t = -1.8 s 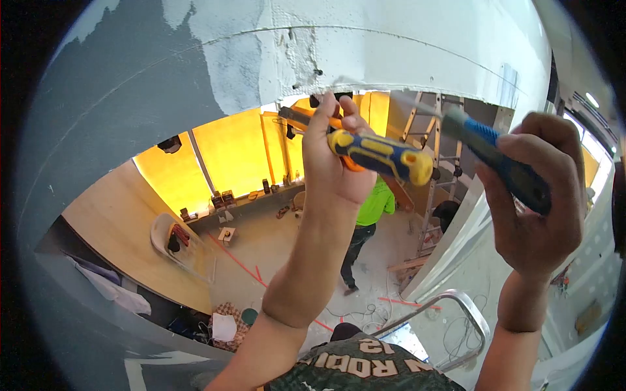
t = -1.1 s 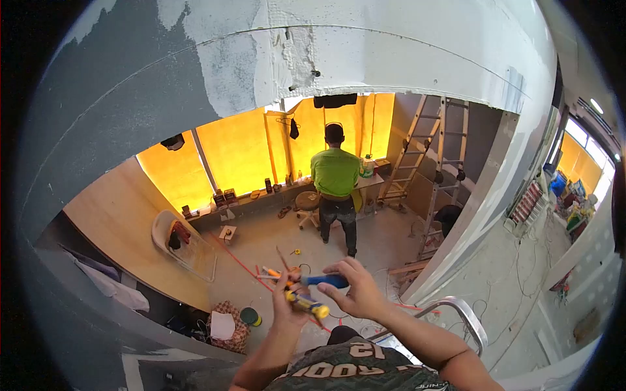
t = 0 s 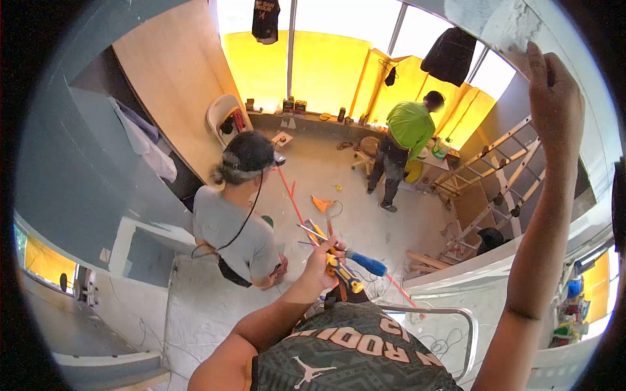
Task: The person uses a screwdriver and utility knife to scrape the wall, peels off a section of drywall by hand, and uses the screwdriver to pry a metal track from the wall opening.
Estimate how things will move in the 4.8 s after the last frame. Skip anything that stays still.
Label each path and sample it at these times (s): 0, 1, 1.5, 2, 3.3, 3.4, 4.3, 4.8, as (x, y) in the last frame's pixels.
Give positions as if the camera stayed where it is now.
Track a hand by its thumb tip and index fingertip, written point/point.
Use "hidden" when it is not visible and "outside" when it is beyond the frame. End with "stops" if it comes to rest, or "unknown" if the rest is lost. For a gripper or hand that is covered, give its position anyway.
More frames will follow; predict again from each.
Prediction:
blue-handled screwdriver: (356, 258) (384, 266) (313, 259) (368, 243) (505, 300) (508, 300) (509, 314) (511, 320)
yellow and navy screwdriver: (339, 269) (358, 276) (283, 268) (339, 246) (478, 294) (469, 307) (484, 287) (453, 303)
orange utility knife and hacksaw blade bunch: (317, 235) (369, 213) (277, 202) (345, 181) (496, 270) (491, 276) (509, 272) (482, 286)
left hand: (332, 234)/(335, 242) (381, 224)/(382, 233) (279, 210)/(287, 217) (346, 195)/(353, 202) (500, 272)/(496, 281) (491, 282)/(487, 291) (504, 287)/(499, 292) (478, 299)/(473, 302)
right hand: (531, 47)/(537, 67) (523, 26)/(523, 11) (494, 182)/(494, 177) (406, 232)/(403, 231) (504, 298)/(504, 298) (507, 298)/(509, 298) (512, 304)/(506, 308) (514, 309)/(506, 315)

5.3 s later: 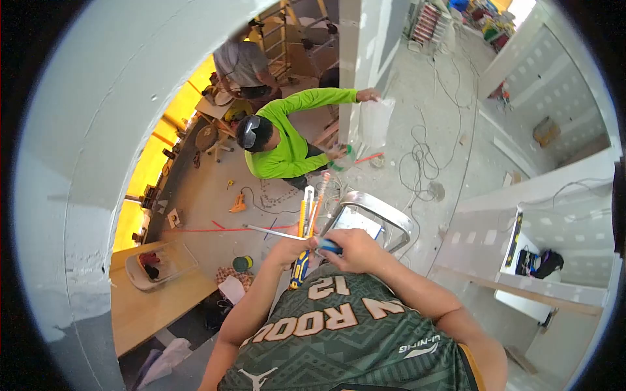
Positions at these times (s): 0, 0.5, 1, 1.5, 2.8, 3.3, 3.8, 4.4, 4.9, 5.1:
blue-handled screwdriver: (318, 243) (329, 260) (327, 239) (301, 214) (290, 230) (178, 309) (248, 280) (307, 238) (312, 223) (257, 223)
yellow and navy screwdriver: (301, 262) (306, 272) (311, 256) (294, 240) (268, 249) (170, 333) (225, 297) (287, 262) (314, 253) (313, 243)
orange utility knife and hacksaw blade bunch: (308, 215) (300, 224) (281, 197) (240, 198) (255, 186) (93, 316) (175, 241) (242, 203) (217, 226) (147, 252)
left hand: (320, 237)/(317, 232) (321, 238)/(316, 241) (313, 213)/(307, 205) (263, 200)/(279, 207) (285, 206)/(275, 208) (131, 298)/(125, 292) (216, 251)/(204, 247) (279, 213)/(282, 222) (228, 250)/(253, 198) (138, 288)/(154, 209)
right hand: (325, 249)/(328, 239) (334, 245)/(326, 243) (328, 266)/(319, 247) (299, 262)/(302, 229) (305, 243)/(302, 233) (307, 133)/(299, 126) (285, 271)/(271, 257) (313, 250)/(308, 239) (317, 266)/(323, 242) (326, 260)/(326, 235)

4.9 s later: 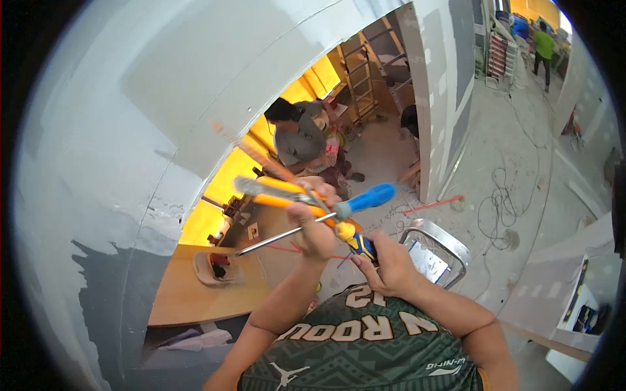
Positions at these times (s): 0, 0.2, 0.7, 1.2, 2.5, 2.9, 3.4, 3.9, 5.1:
blue-handled screwdriver: (350, 206) (306, 194) (159, 186) (163, 158) (165, 160) (167, 155) (168, 155) (167, 159) (156, 170)
yellow and navy screwdriver: (352, 238) (358, 238) (397, 117) (363, 80) (350, 72) (372, 65) (347, 74) (372, 77) (338, 82)
orange utility knife and hacksaw blade bunch: (279, 194) (225, 190) (92, 165) (103, 148) (105, 148) (107, 144) (109, 145) (110, 148) (100, 161)
left hand: (281, 208)/(310, 182) (209, 209)/(238, 167) (80, 184)/(111, 142) (97, 159)/(118, 127) (104, 162)/(120, 132) (102, 159)/(123, 129) (106, 159)/(122, 133) (108, 164)/(124, 136) (98, 181)/(113, 144)
right hand: (356, 257)/(366, 237) (367, 256)/(371, 234) (402, 131)/(392, 123) (367, 85)/(365, 82) (354, 76)/(350, 75) (376, 67)/(374, 65) (349, 77)/(346, 77) (373, 82)/(376, 72) (336, 87)/(338, 78)

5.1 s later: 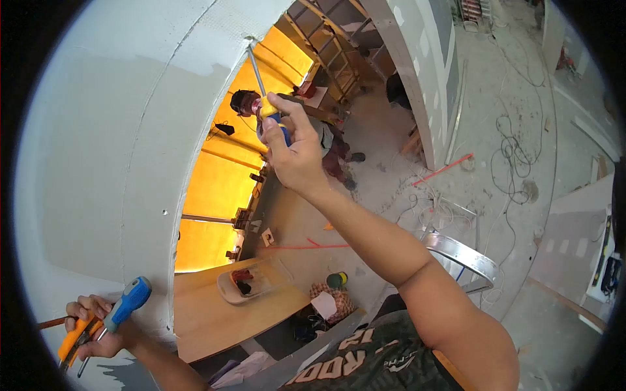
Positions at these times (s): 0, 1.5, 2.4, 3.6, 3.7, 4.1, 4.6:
yellow and navy screwdriver: (268, 109) (278, 98) (301, 109) (264, 101) (264, 99) (284, 63) (294, 90)
right hand: (266, 122)/(268, 102) (277, 112)/(274, 90) (297, 128)/(305, 95) (260, 110)/(269, 80) (261, 107)/(270, 79) (284, 65)/(283, 44) (290, 96)/(291, 70)

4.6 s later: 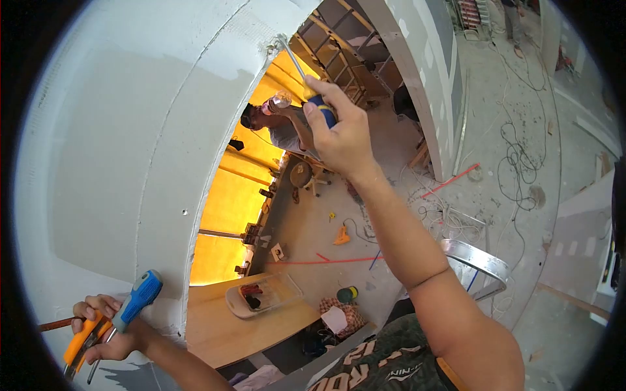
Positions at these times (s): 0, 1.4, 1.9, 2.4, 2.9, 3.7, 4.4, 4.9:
yellow and navy screwdriver: (315, 99) (331, 88) (305, 108) (288, 110) (301, 98) (303, 89) (323, 59) (297, 76)
right hand: (311, 104)/(312, 79) (330, 100)/(330, 78) (302, 116)/(301, 92) (292, 106)/(288, 92) (298, 107)/(299, 84) (298, 92)/(298, 73) (321, 62)/(318, 44) (290, 74)/(288, 59)

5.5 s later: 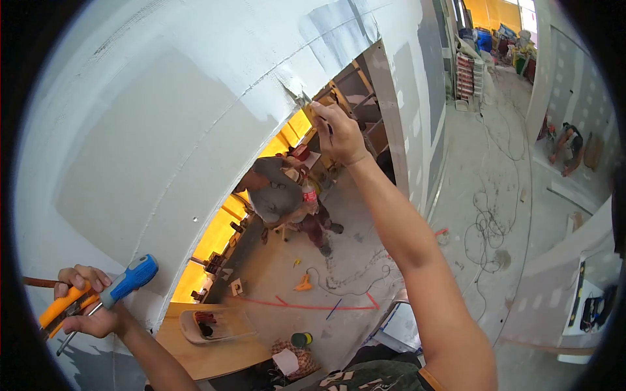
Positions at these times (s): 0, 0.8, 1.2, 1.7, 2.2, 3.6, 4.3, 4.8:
yellow and navy screwdriver: (315, 113) (334, 112) (302, 94) (302, 127) (310, 168) (307, 158) (292, 165) (304, 169)
strip of painted drywall: (259, 119) (259, 119) (262, 118) (266, 106) (265, 134) (240, 186) stops
left hand: (71, 331)/(65, 278) (66, 328)/(66, 275) (65, 326)/(66, 272) (63, 324)/(66, 267) (64, 321)/(67, 270) stops
right hand: (316, 116)/(313, 103) (310, 115)/(326, 120) (281, 103)/(291, 111) (278, 127)/(288, 134) (281, 162)/(283, 165) (300, 160)/(305, 143) (299, 150)/(289, 148) (301, 168)/(310, 151)

